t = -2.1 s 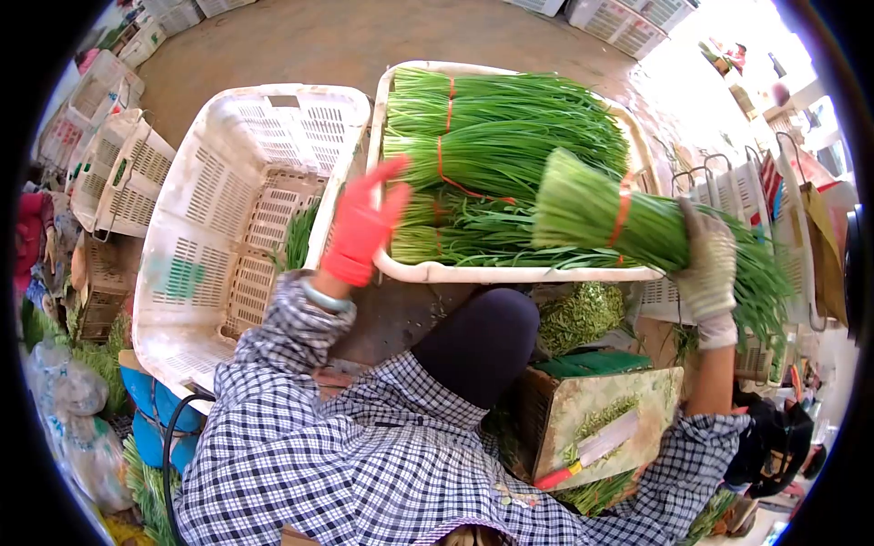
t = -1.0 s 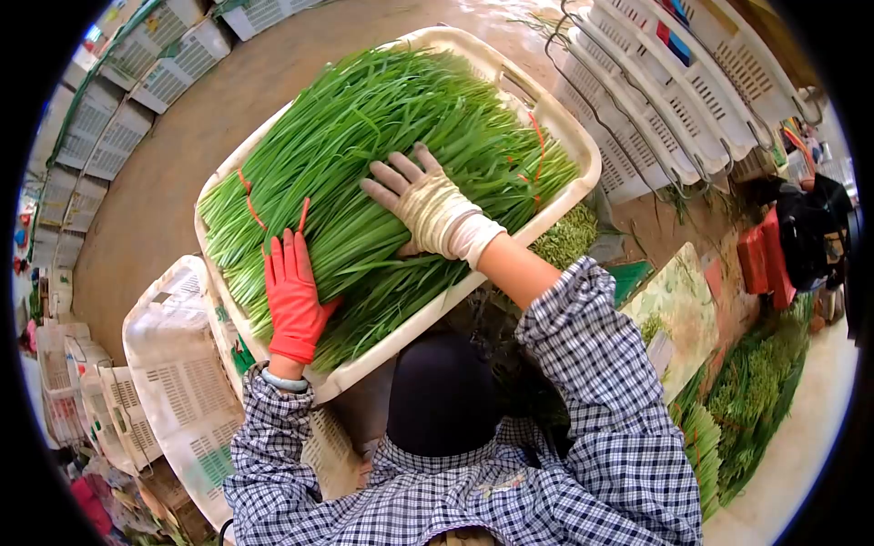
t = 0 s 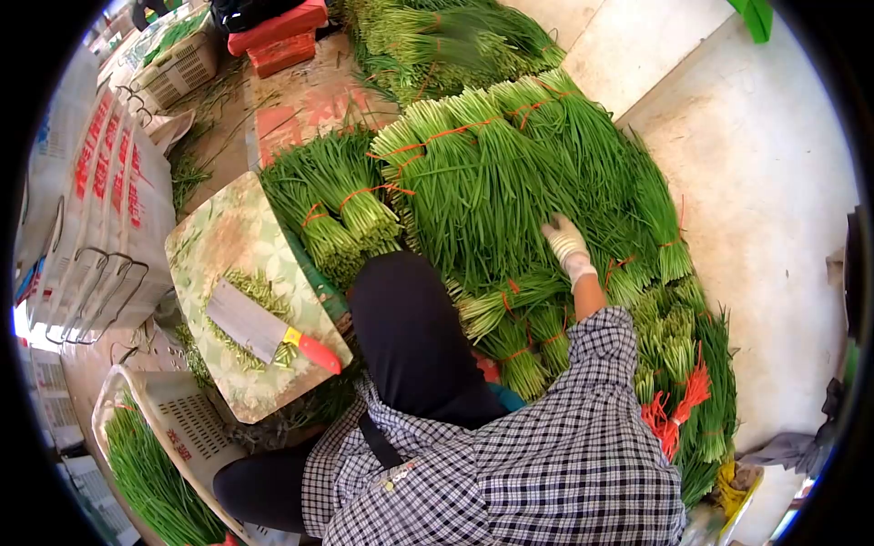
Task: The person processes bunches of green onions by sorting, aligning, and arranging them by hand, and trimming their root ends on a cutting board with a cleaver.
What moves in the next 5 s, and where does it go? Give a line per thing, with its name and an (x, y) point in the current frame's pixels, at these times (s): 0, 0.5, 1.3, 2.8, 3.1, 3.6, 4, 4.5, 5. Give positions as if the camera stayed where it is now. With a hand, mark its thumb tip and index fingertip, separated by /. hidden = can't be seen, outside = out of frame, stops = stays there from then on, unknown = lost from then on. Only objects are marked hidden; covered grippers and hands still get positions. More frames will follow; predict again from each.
leafy green onion bunch with long red tie: (481, 184) (481, 184) (463, 174) (240, 475) (244, 458) (244, 467) (252, 475) stops
left hand: (227, 492)/(183, 499) (237, 467)/(195, 469) (238, 518)/(211, 525) outside/(229, 541) outside/(280, 535) (215, 499)/(199, 485) (207, 513)/(196, 501) stops
right hand: (542, 223)/(553, 212) (456, 156)/(470, 128) (432, 145)/(459, 114) (236, 454)/(227, 451) (248, 464)/(231, 456) (251, 437)/(242, 432) (289, 419)/(284, 410) (276, 509)/(254, 481) (296, 513)/(262, 494)

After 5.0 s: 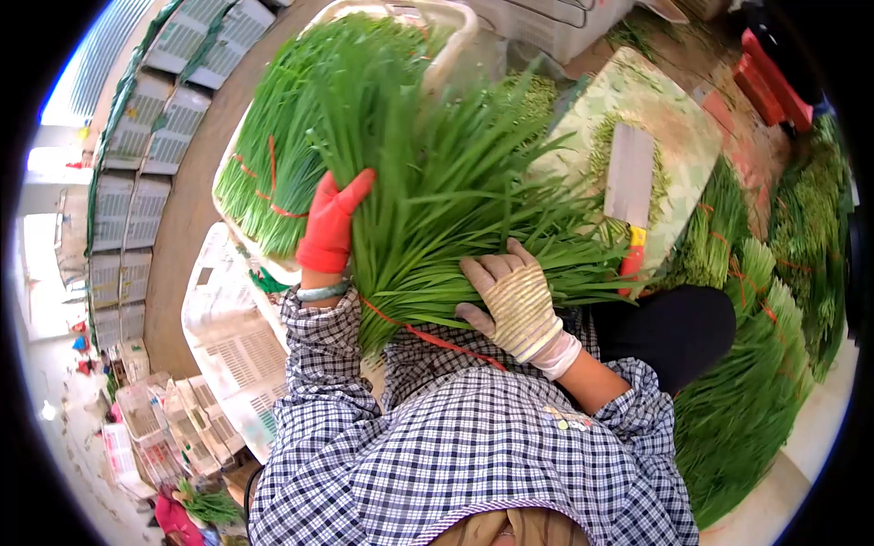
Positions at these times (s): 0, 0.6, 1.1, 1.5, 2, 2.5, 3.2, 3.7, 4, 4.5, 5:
left hand: (371, 178)/(373, 156) (395, 190)/(391, 143) (405, 197)/(390, 136) (388, 185)/(382, 134) (390, 185)/(380, 132) (388, 183)/(373, 129) (422, 202)/(398, 126) (411, 189)/(399, 133) (409, 189)/(402, 144) (411, 190)/(408, 153) (406, 187)/(401, 148)
right hand: (459, 312)/(467, 262) (472, 260)/(464, 226) (423, 196)/(415, 172) (433, 154)/(424, 128) (414, 161)/(429, 130) (428, 157)/(445, 103) (445, 153)/(448, 164) (460, 142)/(460, 126) (449, 148)/(448, 118) (434, 163)/(435, 150) (469, 178)/(470, 178)

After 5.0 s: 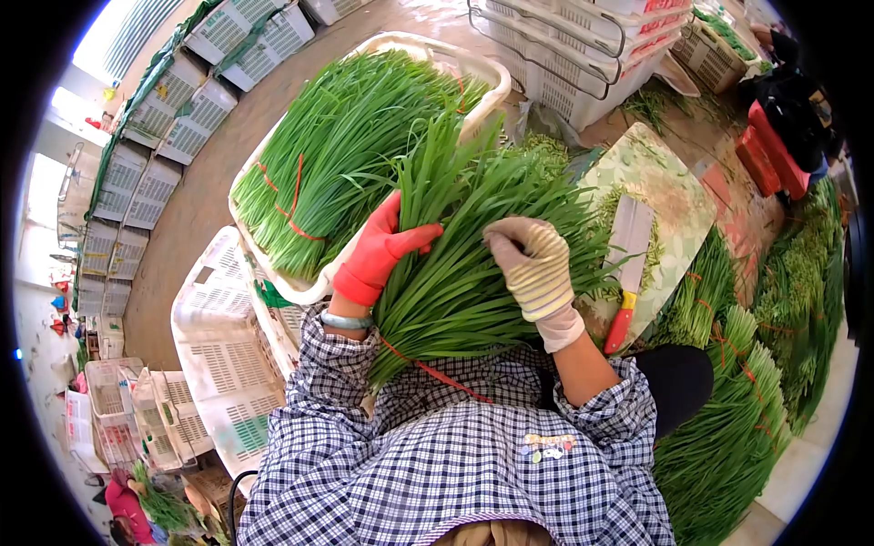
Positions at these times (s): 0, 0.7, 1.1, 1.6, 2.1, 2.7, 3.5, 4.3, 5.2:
leafy green onion bunch with long red tie: (451, 259) (462, 266) (481, 267) (440, 269) (431, 252) (437, 253) (430, 260) (433, 260) (451, 261)
left hand: (436, 231)/(434, 195) (413, 217)/(414, 193) (475, 239)/(466, 169) (392, 209)/(385, 185) (390, 200)/(390, 184) (367, 199)/(364, 183) (383, 201)/(379, 183) (387, 199)/(386, 184) (363, 232)/(352, 230)
right hand: (495, 233)/(496, 233) (571, 280)/(566, 259) (505, 279)/(506, 248) (530, 315)/(525, 306) (469, 351)/(475, 308) (448, 331)/(457, 286) (457, 217)/(474, 209) (455, 215)/(462, 207) (513, 316)/(493, 324)

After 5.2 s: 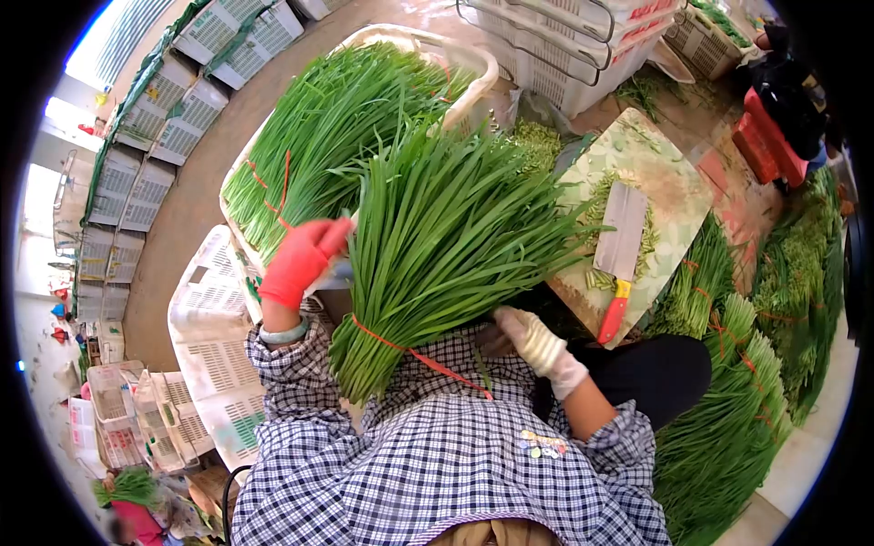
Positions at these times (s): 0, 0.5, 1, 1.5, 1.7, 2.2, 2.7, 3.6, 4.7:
leafy green onion bunch with long red tie: (437, 253) (532, 301) (454, 229) (465, 248) (462, 239) (462, 241) (459, 239) (467, 243) (444, 253)
left hand: (345, 226)/(335, 224) (416, 348)/(434, 315) (388, 283)/(398, 248) (440, 260)/(416, 163) (443, 251)/(427, 161) (434, 282)/(457, 223) (434, 282)/(458, 219) (439, 287)/(458, 215) (399, 205)/(393, 177)
right hand: (501, 307)/(482, 316) (491, 249)/(468, 252) (576, 222)/(539, 211) (653, 235)/(642, 211) (527, 298)/(531, 264) (467, 328)/(467, 298) (469, 267)/(469, 270) (468, 308)/(464, 316) (482, 319)/(470, 291)

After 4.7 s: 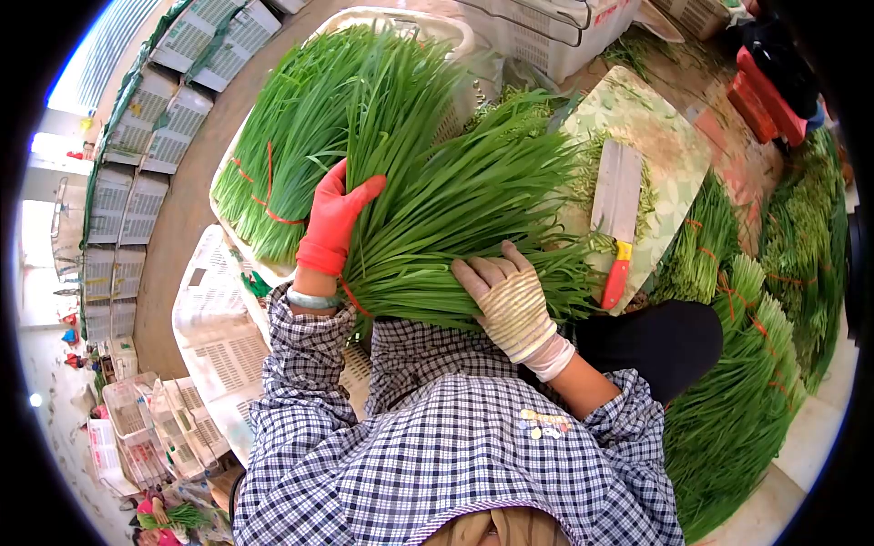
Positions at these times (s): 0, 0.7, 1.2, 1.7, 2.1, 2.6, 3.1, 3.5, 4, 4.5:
leafy green onion bunch with long red tie: (430, 225) (450, 227) (432, 231) (446, 228) (444, 224) (421, 256) (416, 257) (429, 252) (434, 248) (433, 245)
left hand: (379, 182)/(372, 154) (413, 208)/(404, 152) (380, 187)/(373, 153) (381, 189)/(376, 156) (359, 206)/(361, 171) (351, 245)/(355, 209) (355, 243)/(362, 207) (359, 243)/(364, 208) (359, 241)/(366, 205) (360, 241)/(364, 199)
right hand: (476, 292)/(461, 263) (455, 284)/(446, 213) (474, 305)/(456, 266) (468, 318)/(458, 267) (458, 304)/(459, 233) (423, 350)/(399, 317) (574, 264)/(590, 236) (517, 198)/(525, 166) (504, 204)/(521, 176) (491, 188)/(497, 178)

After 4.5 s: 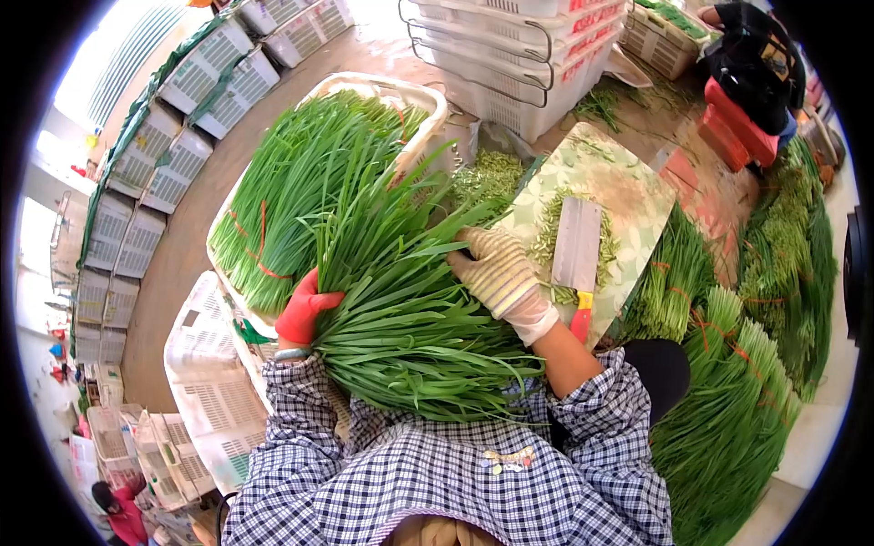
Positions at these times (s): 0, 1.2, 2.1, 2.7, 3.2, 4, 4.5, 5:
leafy green onion bunch with long red tie: (403, 303) (349, 353) (414, 195) (467, 231) (471, 232) (473, 226) stops
cleaver with red and yellow handle: (578, 263) (578, 263) (579, 266) (590, 274) (593, 286) (553, 305) (560, 282) (556, 253)
left hand: (341, 298)/(345, 261) (470, 375)/(490, 341) (429, 169)/(391, 64) (516, 269)/(536, 199) (544, 270)/(545, 193) (550, 262)/(539, 231) stops
right hand: (448, 254)/(454, 244) (328, 347)/(310, 297) (574, 273)/(602, 241) (589, 319)/(613, 286) (593, 335)/(610, 304) (564, 336)/(574, 317) (566, 300)/(574, 304) (564, 279)/(564, 283)

